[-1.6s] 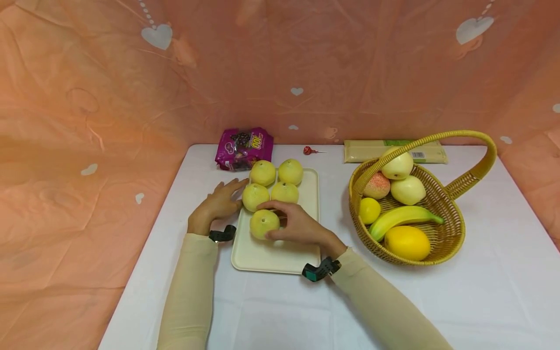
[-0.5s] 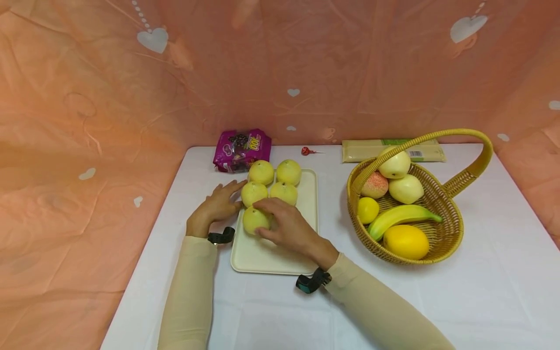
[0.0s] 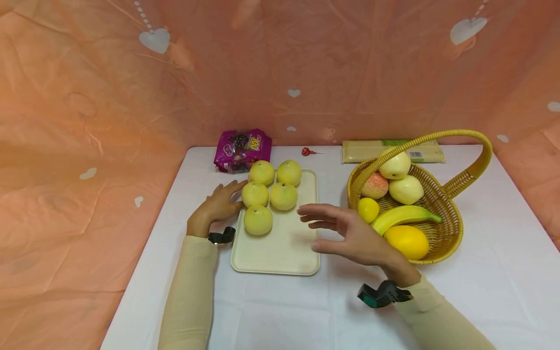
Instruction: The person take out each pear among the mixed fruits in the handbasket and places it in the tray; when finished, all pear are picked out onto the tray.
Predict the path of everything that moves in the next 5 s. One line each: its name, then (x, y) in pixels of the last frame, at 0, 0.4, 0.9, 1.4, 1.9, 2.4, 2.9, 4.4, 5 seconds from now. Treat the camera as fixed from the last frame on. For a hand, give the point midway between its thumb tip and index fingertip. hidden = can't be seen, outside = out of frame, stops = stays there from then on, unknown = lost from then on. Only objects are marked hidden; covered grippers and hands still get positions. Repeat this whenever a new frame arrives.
pale yellow pear: (395, 164) (395, 164) (395, 164) (394, 166) (393, 164) (406, 179) (413, 204) (285, 221) (282, 222)
right hand: (303, 228) (391, 203) (409, 162) (391, 153) (384, 159) (400, 171) (410, 203) (280, 221) (276, 222)

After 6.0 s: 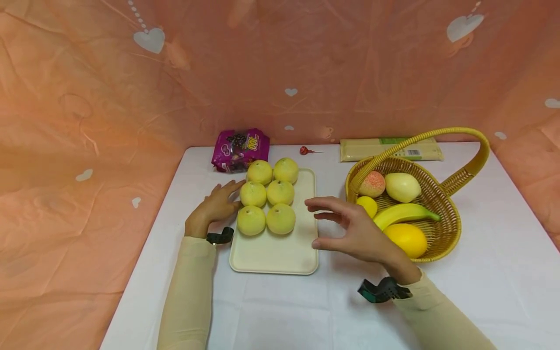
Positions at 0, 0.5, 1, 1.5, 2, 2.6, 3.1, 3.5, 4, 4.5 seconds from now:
pale yellow pear: (403, 187) (403, 187) (403, 187) (403, 187) (399, 186) (411, 192) (391, 218) (352, 222) (304, 228) (263, 245)
right hand: (306, 224) (378, 211) (397, 185) (390, 184) (392, 185) (402, 192) (381, 221) (342, 225) (295, 232) (255, 249)

